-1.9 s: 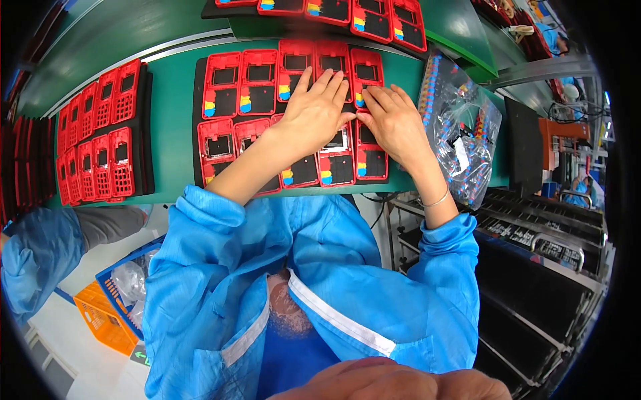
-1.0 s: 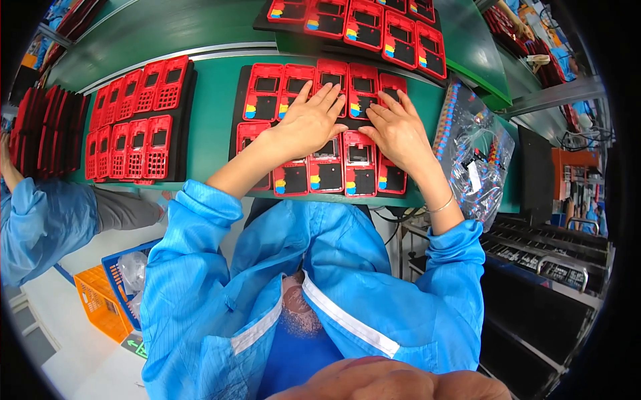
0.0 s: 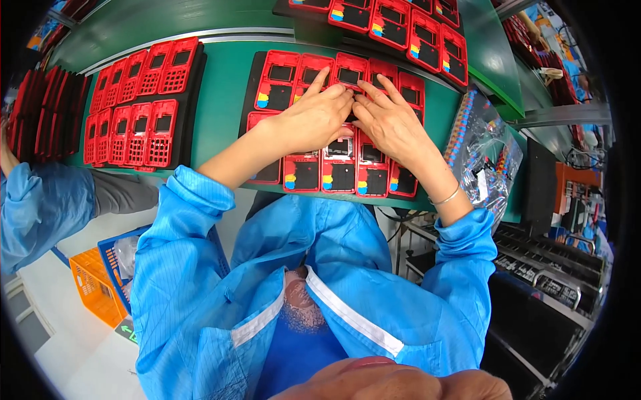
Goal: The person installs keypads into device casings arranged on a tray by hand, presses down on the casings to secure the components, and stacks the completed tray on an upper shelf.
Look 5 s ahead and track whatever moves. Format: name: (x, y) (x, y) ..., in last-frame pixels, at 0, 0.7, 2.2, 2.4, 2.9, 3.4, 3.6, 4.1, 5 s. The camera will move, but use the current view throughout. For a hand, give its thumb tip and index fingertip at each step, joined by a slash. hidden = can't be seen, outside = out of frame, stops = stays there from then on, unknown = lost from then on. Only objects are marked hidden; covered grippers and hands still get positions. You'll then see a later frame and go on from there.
red casing with keypad: (262, 146) (262, 146) (262, 146) (262, 146) (262, 146) (262, 146) (262, 146) (263, 146) (247, 143)
left hand: (346, 132)/(350, 102) (286, 123)/(289, 96) (281, 193)/(277, 152) (284, 200)/(279, 156) (283, 197)/(279, 164) (281, 197)/(277, 166) (280, 197)/(277, 166) (275, 196)/(274, 171) (243, 174)/(243, 164)
right hand: (357, 121)/(361, 109) (324, 128)/(328, 106) (302, 207)/(295, 169) (296, 211)/(296, 174) (303, 202)/(301, 173) (301, 199)/(296, 172) (295, 201)/(290, 173) (278, 189)/(280, 159) (306, 188)/(302, 172)

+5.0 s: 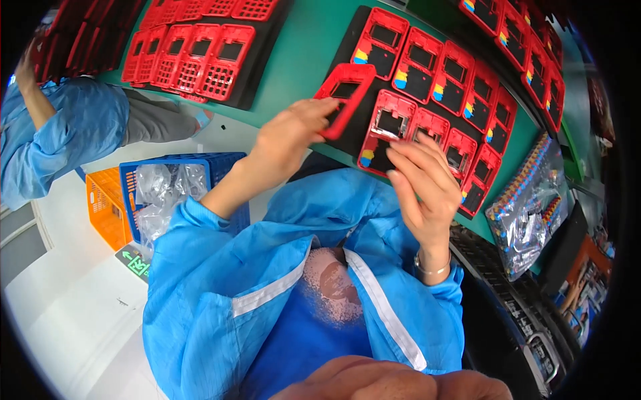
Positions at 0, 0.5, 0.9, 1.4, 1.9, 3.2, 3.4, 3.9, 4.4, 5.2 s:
red casing with keypad: (340, 100) (366, 116) (374, 125) (369, 124) (367, 122) (360, 125) (361, 125) (363, 124) (329, 100) (343, 105)
left hand: (317, 131)/(321, 120) (296, 117)/(329, 106) (324, 127)/(350, 117) (320, 126)/(346, 121) (313, 129)/(339, 121) (303, 132)/(327, 121) (306, 135)/(327, 121) (317, 141)/(330, 125) (295, 143)/(289, 111) (322, 138)/(317, 90)
right hand: (387, 172)/(390, 153) (401, 126)/(414, 86) (408, 124)/(408, 91) (403, 119)/(398, 91) (400, 118)/(398, 91) (390, 125)/(396, 95) (390, 126)/(400, 93) (394, 125)/(405, 91) (383, 140)/(410, 100) (482, 179)/(505, 172)

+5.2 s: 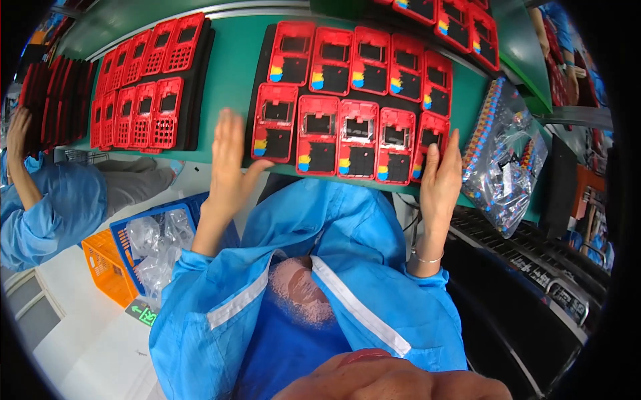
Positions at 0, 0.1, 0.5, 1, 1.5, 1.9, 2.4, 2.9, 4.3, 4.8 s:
black tray of red casings with keypads: (356, 98) (355, 97) (358, 121) (427, 72) outside stops
red casing with keypad: (273, 122) (273, 123) (263, 145) (263, 88) outside outside stops
black tray of empty red casings: hidden hidden hidden (137, 81) (137, 81) (137, 81) (137, 81) (143, 81) (340, 115) (337, 116)
left hand: (265, 158)/(244, 117) (261, 151)/(236, 107) (252, 154)/(232, 108) (242, 90)/(222, 20) outside (281, 151)/(289, 125) (188, 192)/(178, 177) (170, 197)/(161, 185) (185, 137)/(194, 112) (191, 137)/(194, 114)
right hand: (433, 146)/(457, 130) (431, 144)/(456, 129) (437, 173)/(457, 146) (522, 179)/(537, 142) (513, 41)/(506, 35) (474, 92)/(477, 71) (202, 79)/(211, 84) (195, 78)/(207, 75) (514, 125)/(525, 108) (498, 137)/(503, 121)

